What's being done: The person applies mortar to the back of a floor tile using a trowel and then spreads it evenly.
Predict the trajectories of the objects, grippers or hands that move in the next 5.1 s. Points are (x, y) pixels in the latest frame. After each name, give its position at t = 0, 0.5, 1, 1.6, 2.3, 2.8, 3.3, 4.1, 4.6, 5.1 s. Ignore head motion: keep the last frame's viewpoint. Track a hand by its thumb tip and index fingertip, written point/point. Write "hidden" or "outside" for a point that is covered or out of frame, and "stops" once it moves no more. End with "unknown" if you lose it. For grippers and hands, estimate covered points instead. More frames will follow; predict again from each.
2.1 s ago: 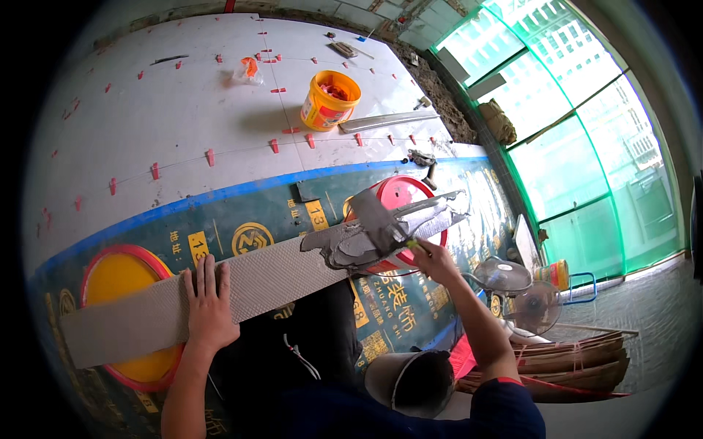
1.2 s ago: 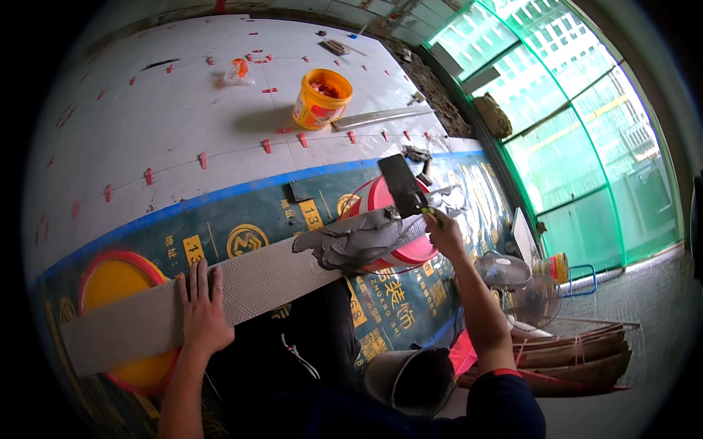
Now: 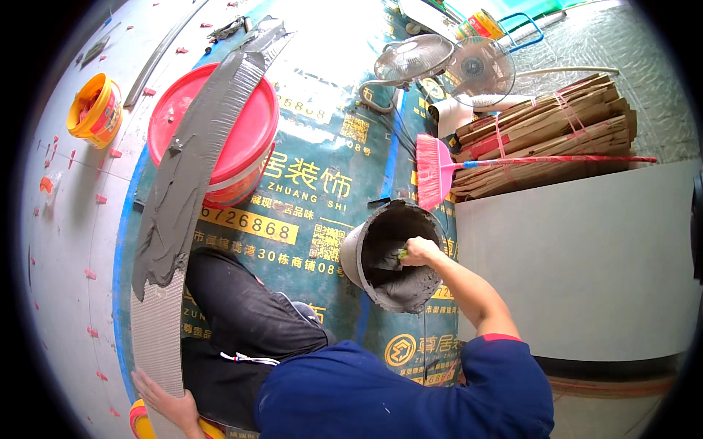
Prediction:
flat metal trowel with green handle: (389, 256) (400, 254) (309, 235) (149, 342) (167, 368) (166, 356) (210, 285) (209, 347) (195, 391) (185, 428)
left hand: (170, 389)/(136, 370) (171, 389)/(136, 370) (175, 388)/(138, 374) outside outside outside outside outside stops
right hand: (406, 261)/(412, 256) (435, 270)/(440, 265) (371, 255)/(371, 248) (195, 328)/(164, 321) (178, 361)/(202, 349) (202, 366)/(198, 341) (260, 301)/(274, 281) (245, 348)/(256, 322) (218, 390)/(225, 365) (210, 430)/(204, 407)

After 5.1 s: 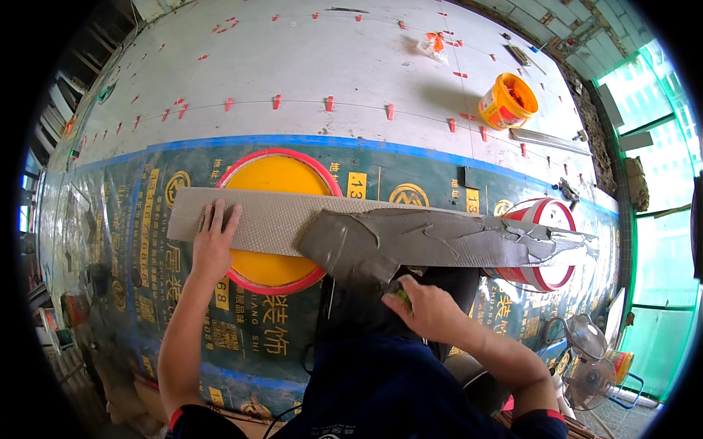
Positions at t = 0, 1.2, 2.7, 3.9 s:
flat metal trowel with green handle: (354, 258) (541, 214) (324, 249) (397, 222)
left hand: (220, 240)/(236, 207) (185, 188)/(182, 197) (172, 186)/(176, 205) unknown
right hand: (388, 301)/(406, 292) (544, 248)/(549, 249) (366, 297)/(370, 280) (439, 287)/(440, 296)

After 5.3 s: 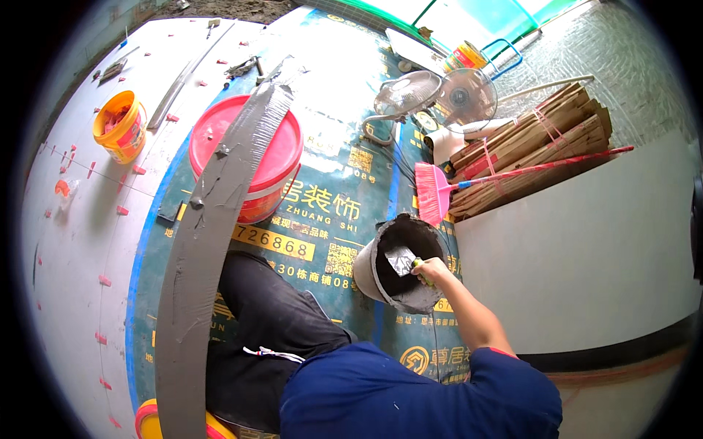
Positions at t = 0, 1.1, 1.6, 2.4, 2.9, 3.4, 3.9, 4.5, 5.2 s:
flat metal trowel with green handle: (404, 262) (155, 418) outside (166, 434) (143, 402) outside outside outside outside
right hand: (413, 272)/(418, 275) (237, 438)/(215, 415) outside/(207, 427) (150, 394)/(142, 398) (141, 379)/(140, 380) outside outside/(140, 419) (160, 435)/(156, 409) (180, 434)/(187, 412)

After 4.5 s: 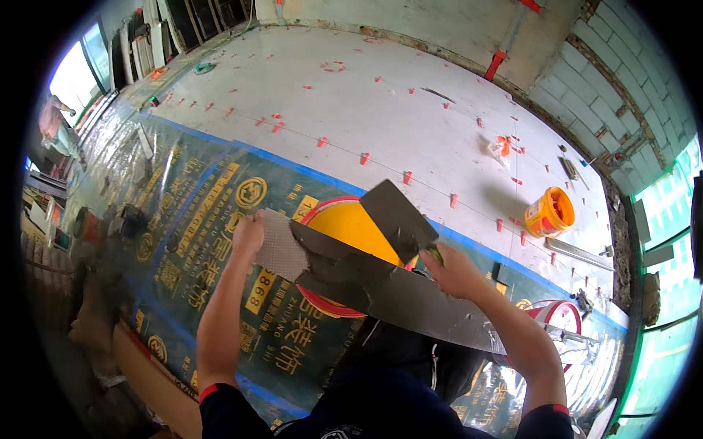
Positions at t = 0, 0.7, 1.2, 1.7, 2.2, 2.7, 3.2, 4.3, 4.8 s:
flat metal trowel with green handle: (401, 223) (405, 265) (382, 290) (300, 284) (288, 270) (356, 255) (342, 195) (249, 240) (308, 257)
left hand: (258, 212)/(256, 224) (264, 204)/(263, 223) (270, 204)/(269, 215) (271, 195)/(268, 208) (266, 187)/(275, 221) (272, 200)/(286, 219) (281, 268)/(296, 264) (298, 285)/(299, 278) (299, 279)/(306, 268)
right hand: (422, 257)/(436, 263) (432, 287)/(440, 301) (413, 322)/(415, 338) (321, 317)/(337, 330) (297, 311)/(315, 312) (388, 276)/(400, 267) (362, 222)/(381, 218) (259, 254)/(274, 257) (339, 272)/(351, 283)

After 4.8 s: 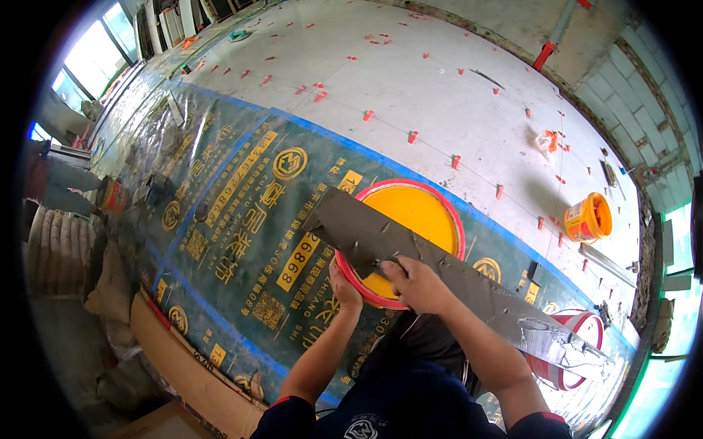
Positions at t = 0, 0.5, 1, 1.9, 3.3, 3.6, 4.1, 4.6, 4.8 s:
flat metal trowel with green handle: (351, 247) (329, 278) (458, 280) (427, 273) (495, 322) (520, 395) hidden hidden hidden
left hand: (334, 264)/(342, 253) (337, 278)/(346, 270) (329, 268)/(324, 258) (320, 270)/(331, 259) (325, 263)/(314, 249) (318, 259)/(304, 247) (358, 321)/(351, 306) (414, 338)/(421, 314) (436, 364)/(449, 332)
right hand: (386, 267)/(395, 276) (357, 301)/(367, 305) (464, 322)/(471, 326) (451, 306)/(456, 323) (497, 370)/(496, 372) (504, 424)/(496, 425) outside (479, 436)/(485, 432) (484, 435)/outside

